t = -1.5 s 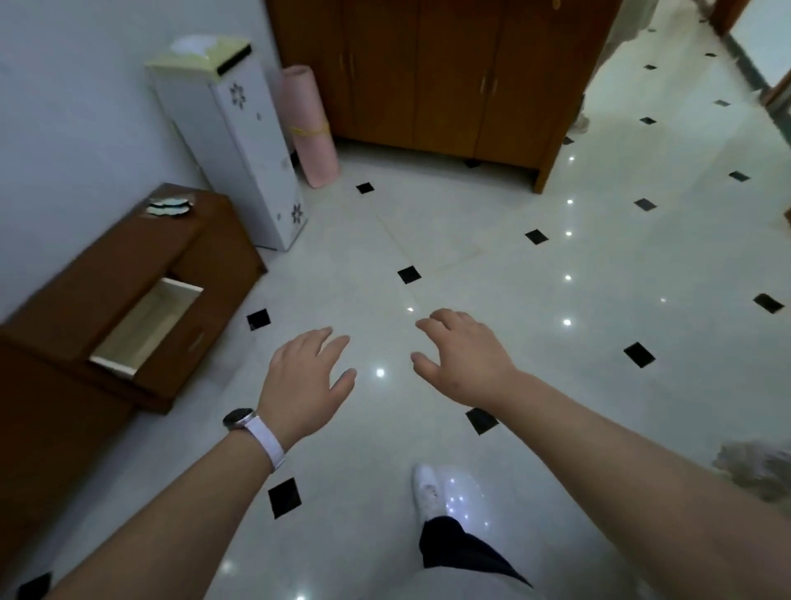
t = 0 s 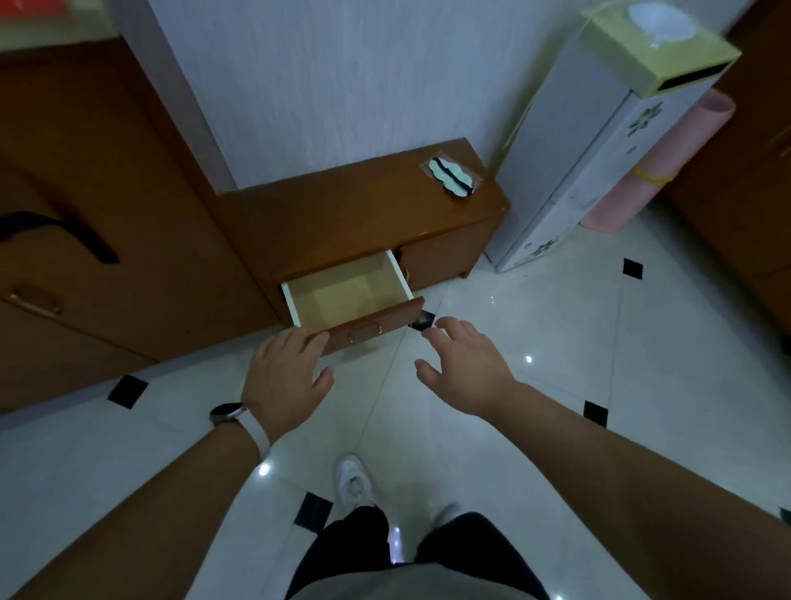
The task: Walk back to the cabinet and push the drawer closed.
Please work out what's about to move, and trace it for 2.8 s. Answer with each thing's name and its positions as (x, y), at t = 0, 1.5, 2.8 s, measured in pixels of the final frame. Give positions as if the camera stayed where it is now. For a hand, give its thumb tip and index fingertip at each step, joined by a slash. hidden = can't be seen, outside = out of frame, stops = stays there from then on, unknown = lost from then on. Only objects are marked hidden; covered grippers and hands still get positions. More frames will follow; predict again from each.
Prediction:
wooden drawer with brass handle: (356, 307) (350, 296) (342, 278)
left hand: (325, 370)/(318, 343) (332, 317)/(319, 298) (325, 300)/(314, 278)
right hand: (419, 359)/(427, 332) (375, 302)/(377, 279) (363, 288)/(360, 266)

